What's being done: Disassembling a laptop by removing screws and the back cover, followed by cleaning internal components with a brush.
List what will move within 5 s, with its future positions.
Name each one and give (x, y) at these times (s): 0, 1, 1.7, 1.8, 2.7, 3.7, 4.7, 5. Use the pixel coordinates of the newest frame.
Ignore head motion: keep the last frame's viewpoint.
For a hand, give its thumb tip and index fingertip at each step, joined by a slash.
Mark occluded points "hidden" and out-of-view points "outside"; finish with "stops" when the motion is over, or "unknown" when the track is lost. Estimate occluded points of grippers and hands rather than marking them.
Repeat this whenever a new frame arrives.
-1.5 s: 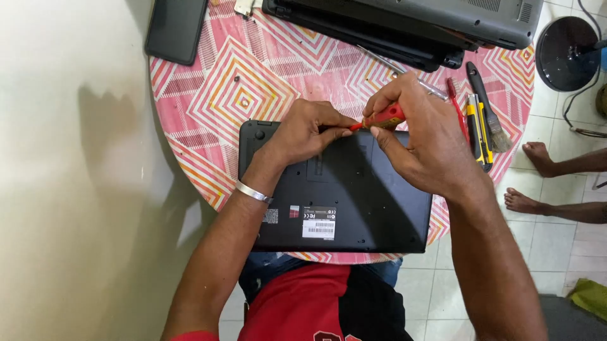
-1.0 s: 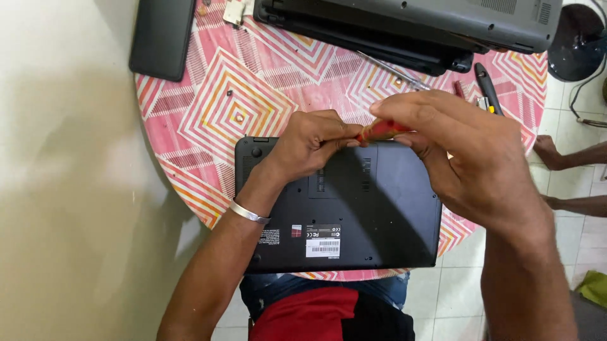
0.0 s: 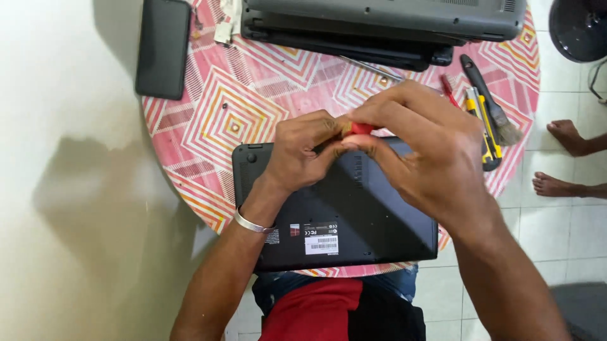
red and yellow screwdriver: (353, 128) (347, 140) (336, 148) (337, 145) (352, 121) (356, 133) (365, 128) (362, 127)
left hand: (356, 146)/(353, 132) (356, 142)/(341, 152) (348, 150)/(328, 158) (336, 146)/(338, 148) (362, 141)/(353, 117) (351, 137)/(357, 132) (355, 134)/(363, 112) (375, 136)/(371, 123)
right hand: (338, 133)/(347, 121) (368, 153)/(366, 166) (380, 151)/(384, 138) (365, 145)/(369, 134) (343, 125)/(359, 115) (399, 134)/(354, 136) (401, 146)/(347, 127) (376, 152)/(342, 104)

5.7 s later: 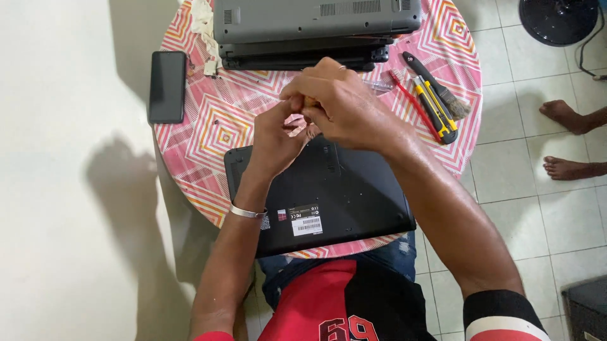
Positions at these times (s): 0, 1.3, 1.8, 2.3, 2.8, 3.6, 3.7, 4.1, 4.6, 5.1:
red and yellow screwdriver: (303, 105) (301, 116) (351, 106) (370, 179) (364, 178) (336, 121) (323, 120) (315, 124) (307, 125) (307, 118)
left hand: (319, 125)/(312, 107) (303, 126)/(307, 109) (303, 141)/(302, 137) (300, 143)/(303, 133) (302, 136)/(296, 129) (299, 148)/(304, 133) (298, 148)/(304, 132) (297, 148)/(305, 133) (306, 132)/(303, 139) (317, 128)/(305, 131)
right hand: (311, 104)/(287, 100) (316, 122)/(280, 115) (354, 98)/(342, 75) (379, 151)/(376, 133) (375, 152)/(373, 138) (326, 120)/(340, 86) (314, 121)/(321, 87) (306, 123)/(306, 89) (294, 134)/(279, 99) (294, 117)/(287, 103)

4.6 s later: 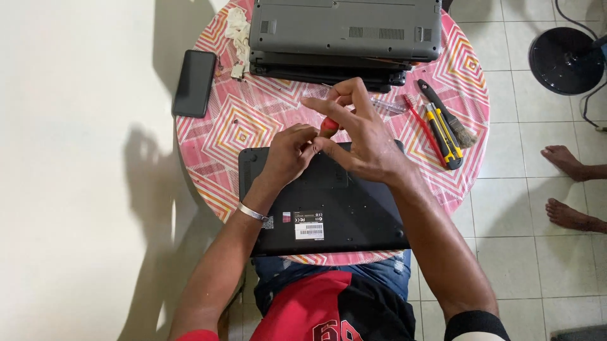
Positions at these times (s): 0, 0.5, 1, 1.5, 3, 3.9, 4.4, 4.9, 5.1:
red and yellow screwdriver: (326, 132) (327, 125) (373, 141) (363, 166) (343, 174) (355, 171) (367, 182) (376, 168) (376, 167)
left hand: (322, 139)/(319, 145) (334, 137)/(323, 137) (312, 154)/(316, 145) (314, 148)/(313, 140) (316, 142)/(317, 149) (248, 128)/(242, 132) (243, 142)/(234, 146) (303, 173)/(301, 143) (296, 189)/(303, 147)
right hand: (315, 137)/(306, 103) (317, 121)/(314, 107) (386, 113)/(388, 95) (382, 138)/(385, 128) (343, 138)/(344, 133) (363, 134)/(349, 131) (323, 165)/(319, 140) (325, 145)/(325, 141) (333, 176)/(321, 144)

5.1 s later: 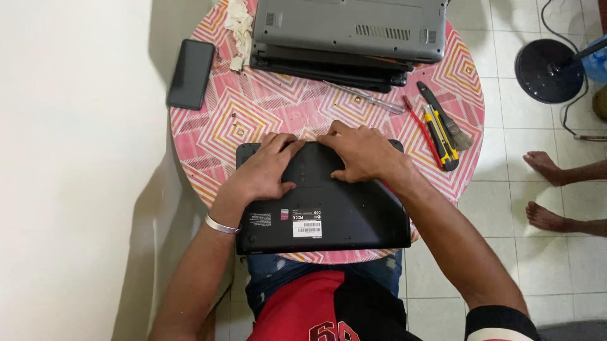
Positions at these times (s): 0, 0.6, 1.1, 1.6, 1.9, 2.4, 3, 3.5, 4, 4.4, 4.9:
black laptop: (322, 195) (322, 195) (322, 195) (322, 195) (322, 195) (322, 195) (322, 195) (317, 191) (317, 188) (316, 187) (312, 184)
red and yellow screwdriver: (375, 167) (375, 166) (375, 165) (402, 156) (430, 199) (423, 245) (422, 253) (425, 278) (428, 306) (424, 298) (429, 297)
small black memory cover panel: (318, 164) (318, 169) (314, 162) (307, 120) (246, 96) (218, 84) (249, 114) (256, 118) stops
left hand: (295, 187)/(303, 145) (293, 191)/(314, 148) (301, 175)/(297, 144) (290, 115)/(280, 111) (222, 88)/(216, 88) (181, 81)/(185, 76) (218, 96)/(222, 88) (270, 252)/(237, 208) (256, 238)/(236, 220) (247, 228)/(232, 218) (237, 211)/(234, 213)
right hand: (332, 174)/(321, 142) (331, 186)/(322, 145) (328, 175)/(329, 144) (342, 113)/(342, 105) (389, 139)/(395, 133) (403, 186)/(407, 181) (394, 193)/(409, 184) (377, 253)/(413, 200) (385, 245)/(408, 228) (396, 244)/(421, 228) (395, 244)/(420, 230)

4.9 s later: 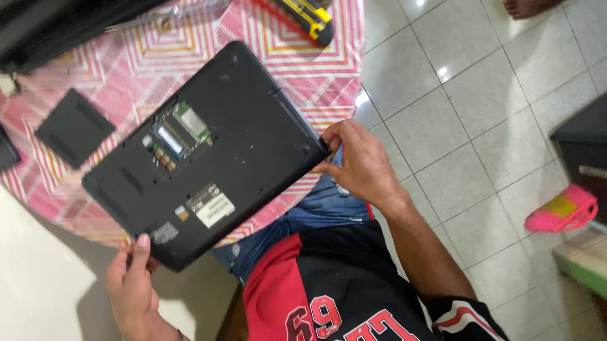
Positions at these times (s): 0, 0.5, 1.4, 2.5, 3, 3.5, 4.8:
black laptop: (206, 156) (223, 152) (201, 158) (193, 169) (192, 168) (189, 172) (204, 161)
red and yellow screwdriver: (369, 208) (358, 205) hidden hidden hidden hidden (259, 36)
left hand: (142, 237)/(148, 237) (155, 248)/(166, 255) (182, 280)/(154, 273) (173, 281)/(148, 254) (179, 280)/(155, 254) (175, 280)/(163, 256) (165, 236)/(157, 242)
right hand: (312, 172)/(327, 142) (293, 183)/(304, 125) (256, 212)/(202, 203) (208, 252)/(166, 249) (213, 254)/(178, 246) (209, 259)/(173, 247) (250, 41)/(264, 44)

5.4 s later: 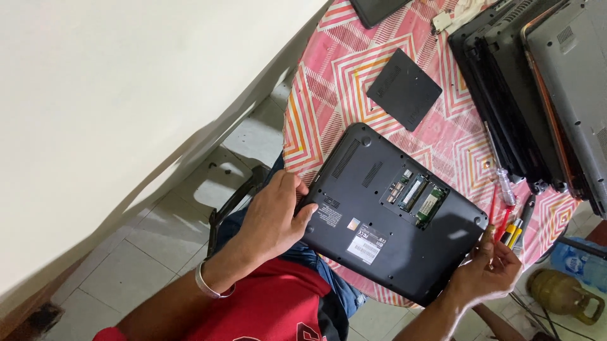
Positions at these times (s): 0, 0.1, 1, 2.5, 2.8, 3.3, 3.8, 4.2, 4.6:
black laptop: (389, 213) (393, 220) (395, 225) (464, 283) (484, 297) (495, 316) (476, 286) (457, 270) (453, 260)
red and yellow screwdriver: (489, 230) (488, 243) (483, 220) stops
left hand: (315, 208)/(301, 194) (319, 210)/(306, 196) (339, 187)/(333, 157) (456, 307)/(479, 309) outside outside (437, 337)/(439, 337) (423, 334)/(420, 336) (443, 339)/(431, 340)
right hand: (490, 240)/(496, 247) (490, 251)/(496, 259) (453, 290)/(451, 279) (418, 333)/(426, 310) outside/(449, 329) outside/(458, 333) outside/(445, 315) (429, 338)/(443, 302) outside/(433, 305)

